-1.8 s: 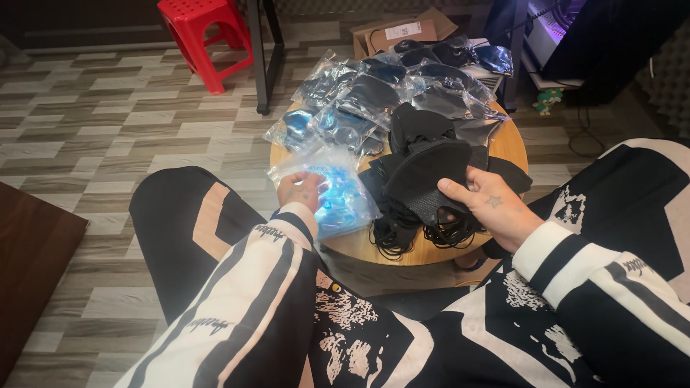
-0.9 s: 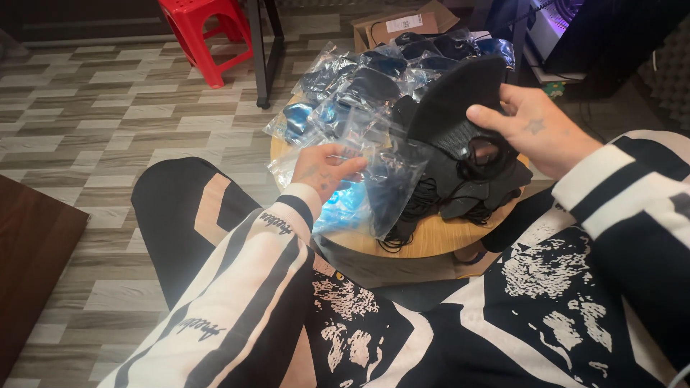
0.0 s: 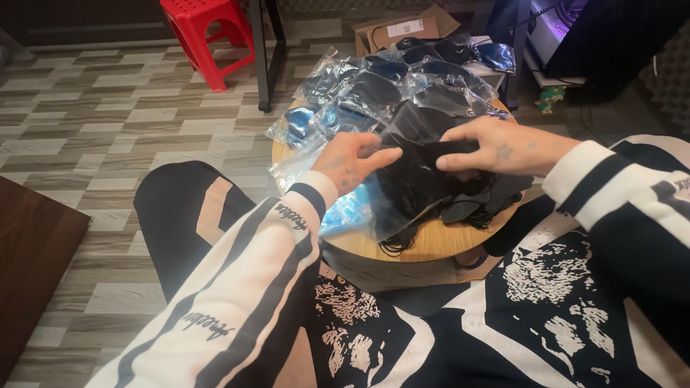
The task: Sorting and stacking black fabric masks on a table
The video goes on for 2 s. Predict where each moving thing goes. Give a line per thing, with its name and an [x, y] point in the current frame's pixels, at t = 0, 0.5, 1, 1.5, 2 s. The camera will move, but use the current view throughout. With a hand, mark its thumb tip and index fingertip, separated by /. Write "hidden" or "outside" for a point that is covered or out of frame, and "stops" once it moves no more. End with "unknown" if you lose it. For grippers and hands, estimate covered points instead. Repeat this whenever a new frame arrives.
stack of black fabric masks: [420, 167] [415, 178] [413, 173] [380, 143] [406, 136]
clear plastic bag: [410, 183] [421, 178] [416, 175] [378, 132] [395, 127]
left hand: [397, 151]/[388, 151] [388, 139]/[351, 115] [405, 166]/[393, 159] [362, 137]/[341, 145] [393, 160]/[383, 151]
right hand: [437, 169]/[437, 170] [435, 182]/[434, 184] [422, 172]/[422, 173] [444, 156]/[441, 160] [439, 147]/[436, 151]

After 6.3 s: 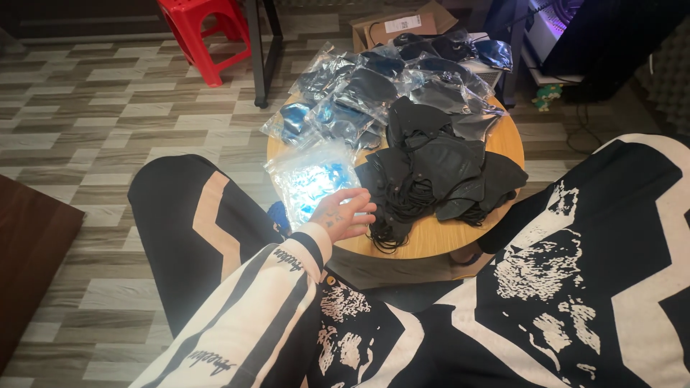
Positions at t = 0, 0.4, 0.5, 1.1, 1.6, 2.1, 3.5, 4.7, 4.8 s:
black fabric mask: [451, 164] [451, 164] [451, 164] [451, 164] [451, 164] [443, 166] [383, 212] [373, 212] [375, 211]
left hand: [368, 195]/[365, 194] [355, 183]/[354, 193] [353, 181]/[351, 196] [358, 186]/[356, 201] [360, 187]/[359, 202] [361, 189]/[360, 203] [389, 181]/[401, 174] [369, 196]/[348, 197] [368, 199]/[349, 199]

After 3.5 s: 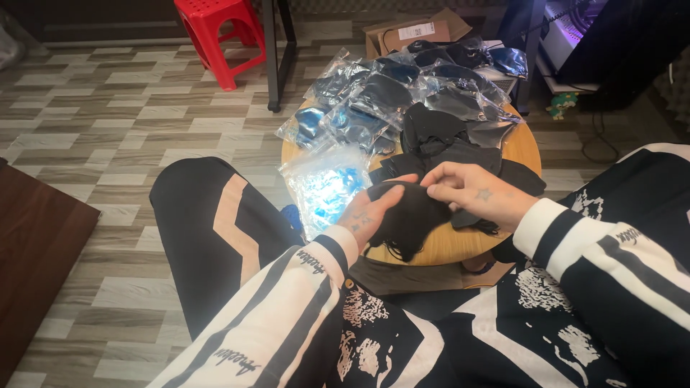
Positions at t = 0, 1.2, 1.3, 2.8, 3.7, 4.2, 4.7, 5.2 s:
black fabric mask: [408, 213] [392, 214] [393, 213] [391, 206] hidden hidden hidden hidden
black fabric mask: [464, 160] [464, 160] [464, 160] [472, 171] [412, 216] stops
left hand: [405, 185]/[416, 178] [383, 200]/[362, 201] [382, 203]/[362, 202] [375, 189]/[359, 196] [381, 178]/[377, 198] [391, 188]/[379, 200] [381, 171]/[396, 170] [401, 193]/[386, 203]
right hand: [432, 189]/[425, 187] [481, 184]/[475, 177] [473, 187]/[467, 182] [499, 151]/[493, 147] [437, 203]/[438, 199] [432, 201]/[423, 204] [432, 197]/[417, 202] [432, 197]/[423, 201]

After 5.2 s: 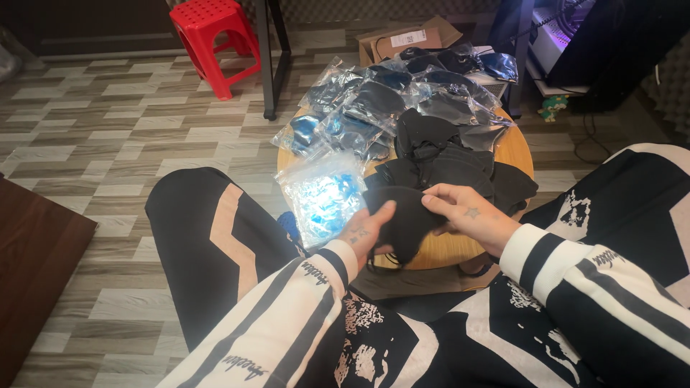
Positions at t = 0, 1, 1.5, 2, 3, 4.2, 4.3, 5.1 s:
black fabric mask: [403, 217] [387, 216] [386, 217] [386, 216] hidden hidden hidden hidden
black fabric mask: [459, 169] [459, 169] [446, 173] [455, 171] [400, 218] [399, 214] [399, 215] [388, 216]
left hand: [395, 197]/[381, 207] [371, 203]/[360, 213] [371, 203]/[360, 213] [371, 204]/[361, 213] [396, 193]/[387, 200] [370, 175]/[390, 177] [369, 169]/[393, 174] [362, 204]/[353, 212]
right hand: [425, 200]/[417, 204] [463, 190]/[461, 180] [462, 181]/[464, 173] [486, 158]/[488, 151] [422, 204]/[426, 200] [425, 197]/[412, 205] [426, 196]/[414, 203] [450, 186]/[451, 180]

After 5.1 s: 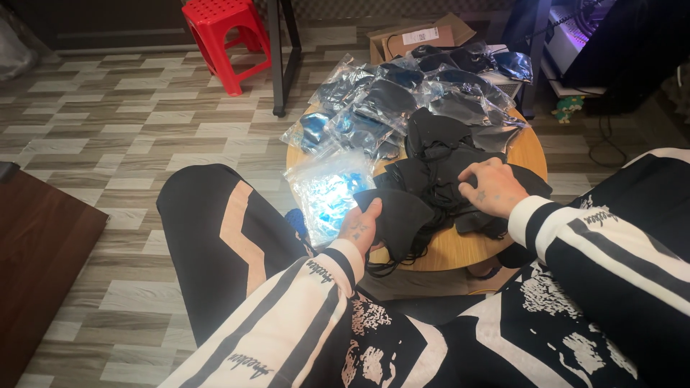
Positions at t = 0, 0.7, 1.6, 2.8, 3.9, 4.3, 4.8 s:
black fabric mask: [458, 170] [458, 170] [470, 173] [415, 222] [417, 217] [416, 222] [399, 218]
left hand: [371, 203]/[362, 211] [373, 202]/[363, 211] [377, 199]/[361, 208] [385, 173]/[393, 198] [388, 171]/[408, 174] [406, 196]/[394, 204] [384, 202]/[368, 211]
right hand: [461, 187]/[462, 181] [464, 194]/[461, 188] [496, 160]/[496, 152] [442, 203]/[443, 197] [436, 193]/[425, 199] [433, 200]/[427, 202] [465, 180]/[466, 177]

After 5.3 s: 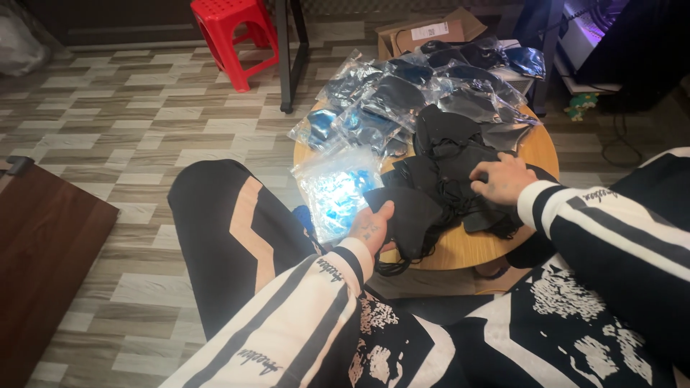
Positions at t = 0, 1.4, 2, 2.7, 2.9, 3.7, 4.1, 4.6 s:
black fabric mask: [408, 216] [397, 205] hidden hidden hidden hidden hidden hidden
black fabric mask: [464, 170] [460, 193] [429, 215] [424, 215] [427, 209] [422, 215] [411, 216] [414, 218]
left hand: [389, 202]/[376, 211] [389, 191]/[382, 198] [413, 186]/[404, 196] [405, 166]/[395, 194] [376, 164]/[401, 160] [402, 194]/[391, 205] [387, 201]/[379, 211] [392, 199]/[383, 209]
right hand: [473, 182]/[472, 176] [485, 171]/[471, 172] [449, 198]/[451, 196] [443, 192]/[435, 197] [443, 188]/[432, 196] [441, 192]/[439, 196] [470, 194]/[472, 189] [478, 199]/[477, 192]

